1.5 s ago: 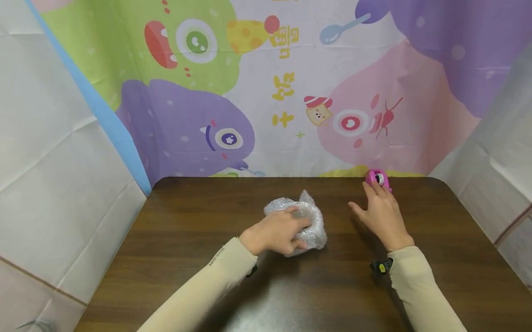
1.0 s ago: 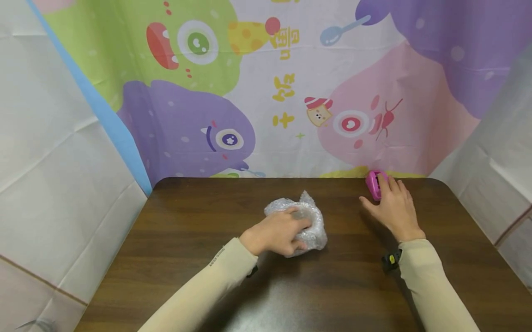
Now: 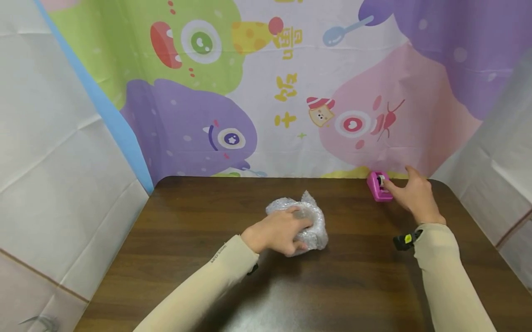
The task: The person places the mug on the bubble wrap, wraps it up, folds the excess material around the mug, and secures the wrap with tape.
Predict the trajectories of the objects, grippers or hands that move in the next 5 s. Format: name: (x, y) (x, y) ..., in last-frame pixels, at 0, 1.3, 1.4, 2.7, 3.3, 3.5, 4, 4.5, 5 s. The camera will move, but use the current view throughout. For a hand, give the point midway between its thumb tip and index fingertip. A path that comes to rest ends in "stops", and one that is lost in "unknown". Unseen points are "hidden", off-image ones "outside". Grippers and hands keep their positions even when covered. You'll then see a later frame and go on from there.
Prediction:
right hand: (387, 172) (377, 190) stops

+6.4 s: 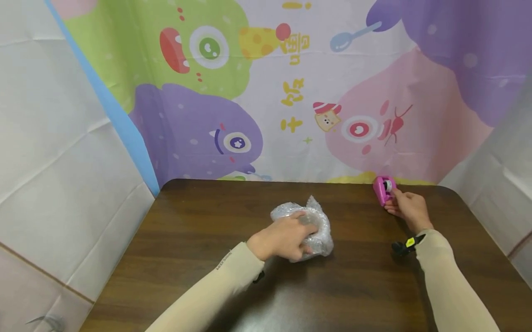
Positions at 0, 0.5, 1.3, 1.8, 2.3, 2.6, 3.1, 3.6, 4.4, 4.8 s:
right hand: (382, 192) (382, 191) (385, 195) (384, 197) (389, 203) (387, 195) (389, 199) (387, 199) (386, 211) (396, 214)

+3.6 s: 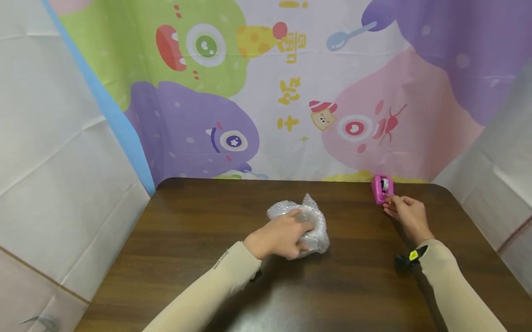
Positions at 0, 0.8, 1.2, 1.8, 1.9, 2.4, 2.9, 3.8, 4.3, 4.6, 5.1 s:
strip of clear tape: hidden (391, 209) (391, 213) (392, 201) (390, 200) (391, 206) (393, 212) hidden hidden hidden (376, 212)
right hand: (381, 197) (381, 209) (390, 212) (388, 198) (387, 197) (383, 197) (380, 197) (382, 203) (377, 203) (377, 202) (372, 201)

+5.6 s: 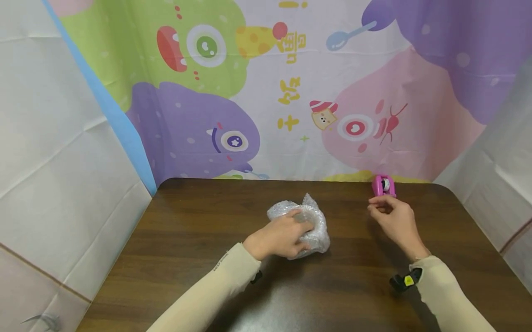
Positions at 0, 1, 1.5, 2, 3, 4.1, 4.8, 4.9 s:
strip of clear tape: (369, 213) (344, 221) (334, 226) (322, 237) (314, 241) (323, 234) stops
right hand: (362, 203) (343, 211) (332, 218) (321, 227) (313, 233) (321, 226) stops

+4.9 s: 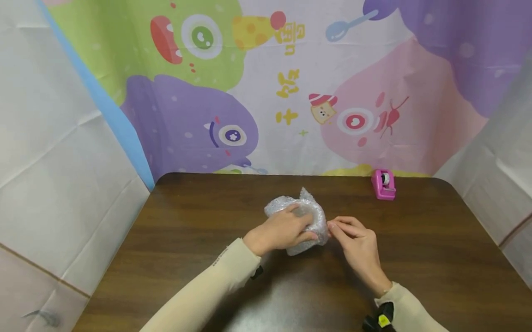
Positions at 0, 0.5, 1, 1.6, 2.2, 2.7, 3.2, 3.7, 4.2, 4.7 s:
bubble-wrapped mug: (302, 221) (302, 221) (302, 221) (302, 221) (304, 221) (303, 221) (302, 222) (303, 227) (298, 233) (309, 230)
left hand: (305, 230) (304, 231) (305, 230) (305, 230) (303, 233) (296, 226) (293, 224) (293, 227) (288, 227) (305, 238)
right hand: (323, 221) (321, 221) (319, 220) (319, 220) (320, 214) (318, 210) (315, 216) (314, 230) (306, 241) (306, 205)

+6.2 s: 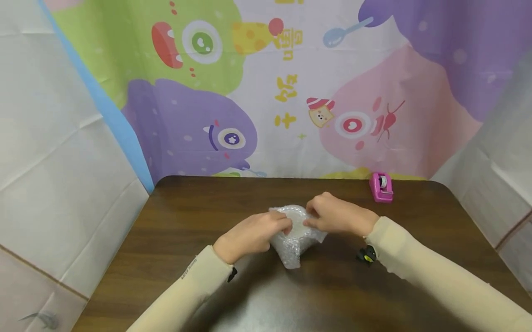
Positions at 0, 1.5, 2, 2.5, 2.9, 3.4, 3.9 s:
left hand: (272, 230) (288, 238) stops
right hand: (303, 221) (300, 237) (296, 237) (295, 236) (295, 237) (295, 235) (310, 223)

